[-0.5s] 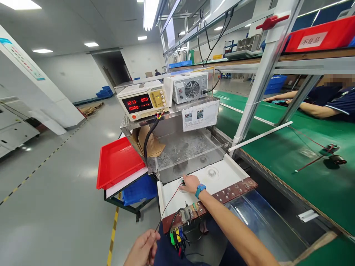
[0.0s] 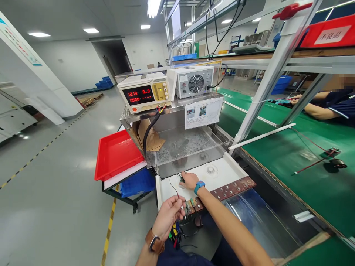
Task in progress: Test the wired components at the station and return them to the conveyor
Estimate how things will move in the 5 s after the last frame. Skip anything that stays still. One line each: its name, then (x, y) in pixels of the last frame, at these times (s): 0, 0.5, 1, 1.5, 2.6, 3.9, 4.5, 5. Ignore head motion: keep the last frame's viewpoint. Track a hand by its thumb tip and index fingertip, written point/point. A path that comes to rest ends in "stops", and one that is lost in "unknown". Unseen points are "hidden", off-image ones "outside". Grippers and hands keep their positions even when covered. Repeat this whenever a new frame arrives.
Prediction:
small motor component with red and black wires: (183, 179) (183, 179) (182, 178) (183, 178) (184, 178) (182, 179) (278, 156) (326, 158)
left hand: (183, 199)/(185, 201) (190, 190)/(190, 190) (191, 191)/(192, 192) (192, 191)/(192, 192) (193, 192)/(192, 193) (192, 192)/(190, 195) (191, 185)/(187, 184) unknown
right hand: (180, 183)/(183, 177) (181, 182)/(183, 176) (180, 182)/(184, 176) (181, 183)/(184, 176) (180, 183)/(184, 176) (181, 183)/(182, 177) (276, 152)/(279, 156) (337, 179)/(349, 173)

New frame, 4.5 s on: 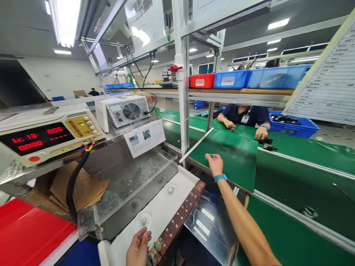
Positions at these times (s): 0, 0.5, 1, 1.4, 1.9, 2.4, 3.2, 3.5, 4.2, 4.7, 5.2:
small motor component with red and black wires: (211, 157) (231, 147) stops
small motor component with red and black wires: (310, 212) (310, 212) (295, 192) (176, 215) (137, 223) (135, 228) (137, 225) (137, 226) (139, 224) (139, 222) (138, 226)
right hand: (207, 155)/(210, 156) (239, 160)/(242, 153) (284, 189)/(290, 187) (178, 219)/(174, 207) (135, 227)/(142, 218) (136, 233)/(142, 219) (141, 229)/(141, 220) stops

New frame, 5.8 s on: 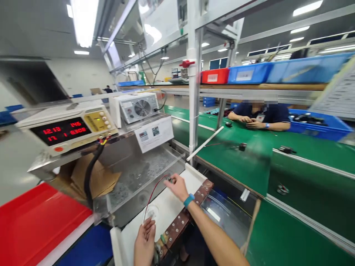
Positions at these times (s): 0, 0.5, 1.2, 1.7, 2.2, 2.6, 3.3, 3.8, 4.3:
small motor component with red and black wires: (171, 180) (240, 155) stops
small motor component with red and black wires: (283, 190) (283, 190) (310, 187) (175, 234) (148, 213) (144, 218) (147, 214) stops
right hand: (167, 180)/(171, 180) (248, 156)/(249, 152) (294, 180)/(303, 184) (177, 243)/(171, 224) (146, 218)/(149, 211) (149, 221)/(150, 215) stops

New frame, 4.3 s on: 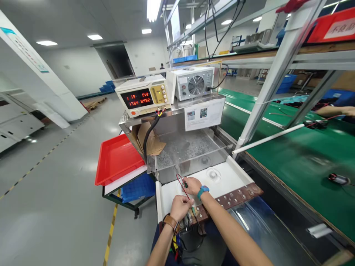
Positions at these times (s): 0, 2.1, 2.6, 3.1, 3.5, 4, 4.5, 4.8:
small motor component with red and black wires: (185, 185) hidden (333, 155) stops
small motor component with red and black wires: hidden outside outside outside (227, 189) (193, 180) (181, 186) (181, 186)

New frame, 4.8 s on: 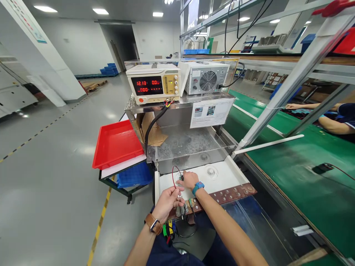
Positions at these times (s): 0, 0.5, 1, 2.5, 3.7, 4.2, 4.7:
small motor component with red and black wires: (182, 177) (186, 175) (184, 177) (183, 176) (335, 167) (335, 171) (335, 171)
left hand: (183, 187)/(184, 190) (193, 187)/(189, 184) (192, 188)/(190, 186) (195, 195)/(193, 192) unknown
right hand: (178, 180)/(185, 175) (181, 179)/(185, 173) (182, 181)/(184, 175) (181, 181)/(184, 175) (332, 169)/(337, 175) outside outside

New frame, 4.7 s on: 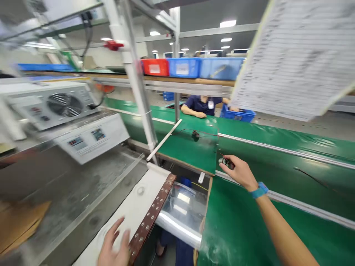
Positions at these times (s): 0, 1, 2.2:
small motor component with red and black wires: (226, 162) (88, 251) (92, 247)
right hand: (223, 165)/(223, 160) (94, 257)/(104, 238) (103, 247)/(105, 235)

